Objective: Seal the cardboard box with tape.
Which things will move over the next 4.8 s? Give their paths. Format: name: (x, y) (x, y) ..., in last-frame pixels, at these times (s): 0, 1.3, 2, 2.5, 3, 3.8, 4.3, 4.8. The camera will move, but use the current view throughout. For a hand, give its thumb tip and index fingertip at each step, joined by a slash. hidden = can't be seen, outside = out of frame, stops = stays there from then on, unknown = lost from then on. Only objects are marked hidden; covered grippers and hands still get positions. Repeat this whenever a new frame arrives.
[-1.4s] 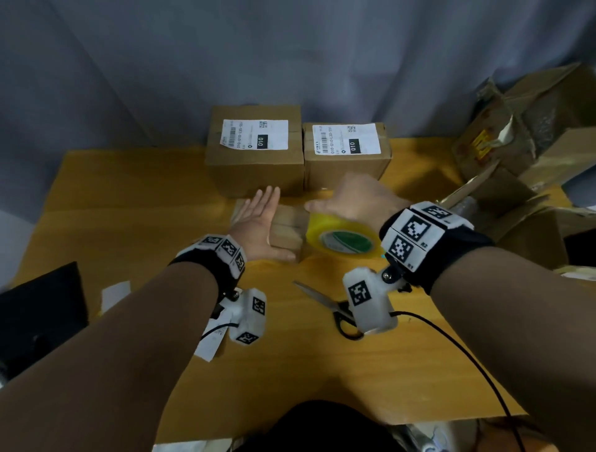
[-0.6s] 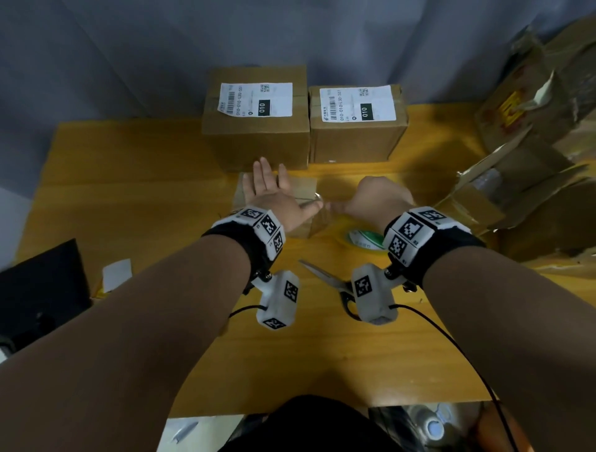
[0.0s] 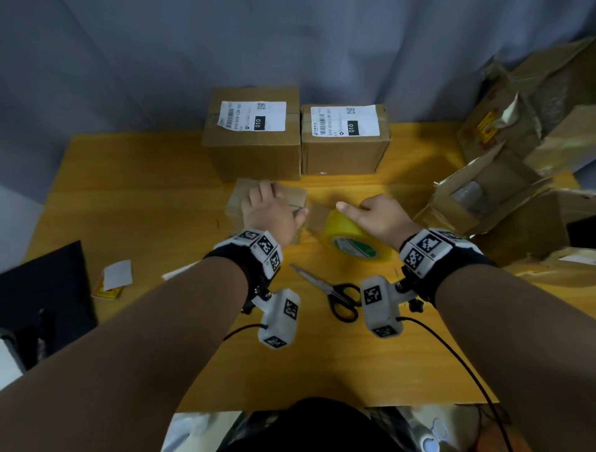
small cardboard box: (266, 204) (273, 202) (301, 197) (292, 192) (296, 197) (333, 190) (330, 199) (329, 198)
yellow tape roll: (356, 240) (368, 283) (338, 282) (261, 265) (242, 266) (251, 256) (261, 253) (228, 246)
left hand: (307, 207)/(272, 179) (305, 223)/(277, 186) (317, 223)/(327, 199) (295, 223)/(283, 246) (257, 227)/(238, 237) (274, 220)/(245, 232) (282, 219)/(264, 205) (283, 233)/(281, 219)
right hand: (336, 203)/(369, 211) (344, 235)/(369, 254) (330, 235)/(343, 241) (290, 238)/(291, 258) (272, 223)/(274, 187) (293, 209)/(314, 174) (324, 217)/(331, 203) (338, 308)/(355, 298)

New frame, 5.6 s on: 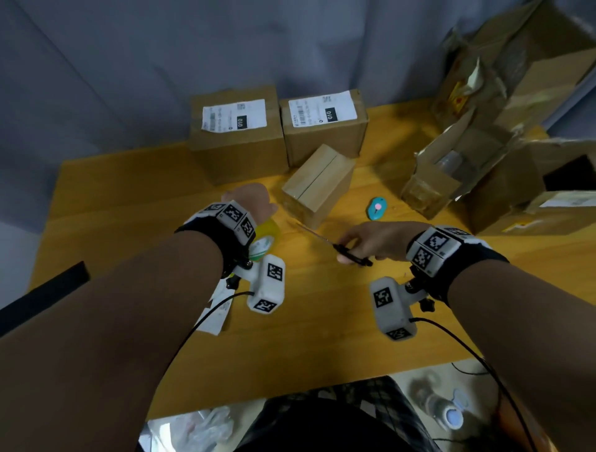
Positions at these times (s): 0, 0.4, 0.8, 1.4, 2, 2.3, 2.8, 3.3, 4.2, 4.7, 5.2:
small cardboard box: (318, 185) (318, 185) (318, 185) (318, 185) (320, 179) (320, 173) (318, 174) (318, 174) (311, 178) (306, 195) (297, 213)
yellow tape roll: (262, 239) (257, 237) (262, 235) (253, 242) (241, 253) (245, 239) (251, 236) (246, 238) (245, 205) (228, 207) (228, 207)
black-handled scissors: (337, 247) (326, 230) (318, 224) (320, 236) (311, 248) stops
left hand: (275, 202)/(256, 214) (278, 213)/(267, 219) (279, 215)/(268, 215) (273, 215)/(265, 219) (251, 209)/(249, 211) (252, 199)/(251, 202) (257, 196)/(255, 198) (247, 197)/(249, 202) (249, 184)/(239, 179) (269, 195)/(263, 195) (252, 216)/(246, 236)
right hand: (334, 259)/(336, 254) (317, 241)/(323, 247) (307, 230)/(312, 235) (333, 240)/(338, 238) (289, 196)/(297, 168) (280, 177)/(289, 163) (268, 195)/(265, 189) (253, 199)/(248, 192) (291, 174)/(305, 176) (297, 187)/(323, 157) (326, 192)/(321, 177)

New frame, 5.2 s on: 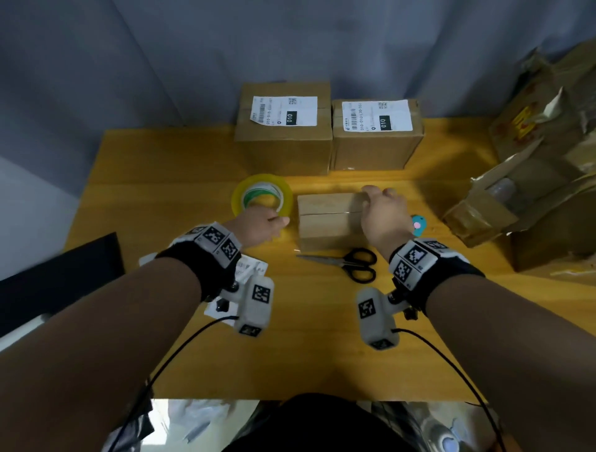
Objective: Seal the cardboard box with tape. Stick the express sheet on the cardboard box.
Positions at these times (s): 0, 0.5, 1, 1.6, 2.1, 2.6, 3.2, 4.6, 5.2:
white express label: (237, 287) (240, 290) (233, 291) (233, 289) (256, 217) (354, 178) (332, 135) (313, 131) (334, 100)
left hand: (291, 217)/(280, 235) (253, 285)/(234, 262) (230, 262)/(225, 262) (233, 273)/(219, 262) (260, 184)/(259, 196) (312, 136)/(311, 141) (326, 98)/(336, 104) (311, 102)/(320, 104) (331, 74)/(335, 87)
right hand: (370, 203)/(365, 187) (284, 267)/(280, 253) (257, 271)/(265, 254) (254, 264)/(258, 266) (273, 177)/(272, 181) (345, 127)/(348, 102) (337, 109)/(326, 93) (324, 97)/(317, 104) (343, 76)/(335, 85)

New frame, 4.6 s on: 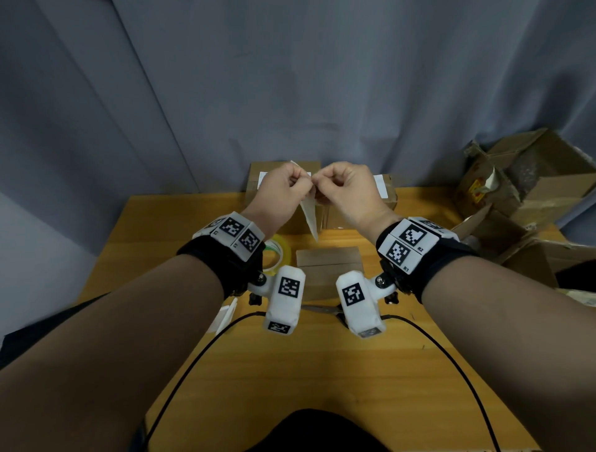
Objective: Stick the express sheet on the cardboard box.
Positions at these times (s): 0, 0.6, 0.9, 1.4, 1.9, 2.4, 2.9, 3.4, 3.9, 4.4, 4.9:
white express label: (308, 205) (321, 188) (324, 187) (320, 190) (326, 185) (318, 194) (322, 198) (315, 193) (321, 189) (327, 187) (322, 177)
white label backing paper: hidden hidden hidden hidden hidden hidden hidden hidden (303, 188) (301, 188) (296, 177)
left hand: (306, 180)/(312, 183) (320, 162)/(323, 171) (314, 168)/(324, 173) (325, 172)/(323, 178) (324, 183)/(321, 189) (323, 171)/(321, 182) (318, 177)/(317, 186) (307, 175)/(311, 185) (302, 171)/(297, 188) (285, 176)/(287, 188) (301, 180)/(298, 178)
right hand: (315, 177)/(310, 182) (328, 164)/(323, 170) (340, 166)/(334, 172) (338, 164)/(325, 171) (330, 173)/(325, 181) (326, 177)/(316, 178) (320, 170)/(316, 183) (320, 165)/(314, 183) (327, 170)/(326, 186) (340, 172)/(339, 189) (331, 163)/(322, 173)

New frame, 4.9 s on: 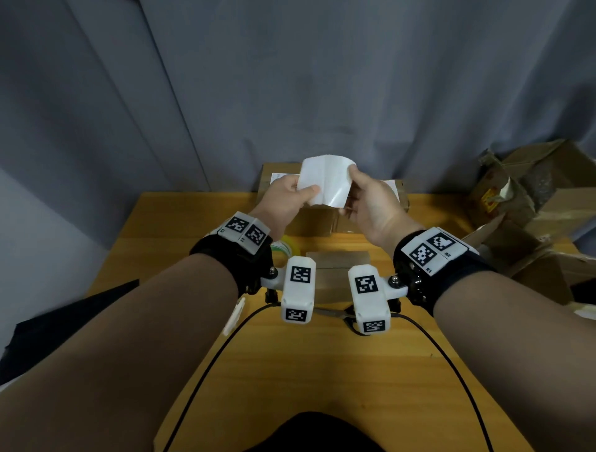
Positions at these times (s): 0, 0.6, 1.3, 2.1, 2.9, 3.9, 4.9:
white express label: (337, 181) (340, 173) (335, 192) (328, 203) (337, 234) (329, 211) (341, 262)
white label backing paper: (311, 179) (311, 173) (298, 196) (282, 215) (262, 290) hidden hidden
left hand: (316, 183)/(312, 180) (310, 162)/(309, 185) (287, 184)/(277, 184) (260, 209)/(259, 210) (258, 281)/(252, 286) (321, 217)/(321, 213) (312, 247)/(309, 252)
right hand: (347, 167)/(337, 176) (338, 169)/(343, 180) (350, 182)/(358, 191) (358, 187)/(363, 198) (338, 214)/(336, 218) (314, 230)/(325, 222) (364, 252)/(357, 252)

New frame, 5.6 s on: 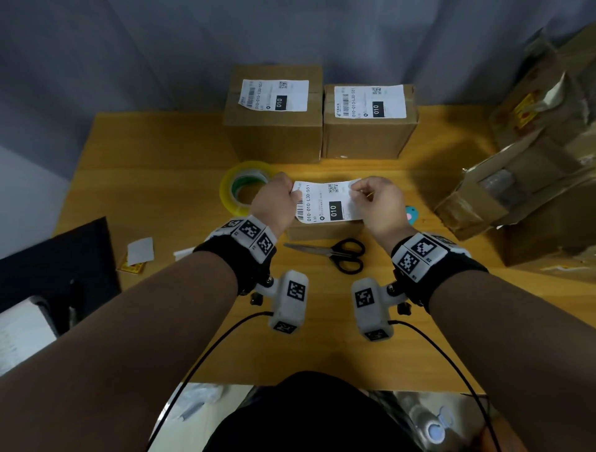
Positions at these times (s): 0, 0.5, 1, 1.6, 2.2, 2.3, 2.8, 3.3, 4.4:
white express label: (327, 201) (328, 201) (329, 202) (325, 203) (337, 207) (336, 208) (323, 206) stops
left hand: (296, 187)/(289, 188) (297, 189)/(288, 188) (298, 190)/(289, 186) (298, 187)/(289, 185) (337, 207)/(332, 178) (342, 215)/(330, 180) (317, 231)/(299, 178) (334, 251)/(324, 185) (287, 205)/(277, 174)
right hand: (358, 189)/(353, 187) (356, 187)/(353, 184) (356, 188)/(353, 184) (314, 227)/(326, 179) (329, 231)/(339, 179) (330, 231)/(339, 178) (337, 232)/(348, 174) (325, 242)/(334, 178) (323, 228)/(332, 173)

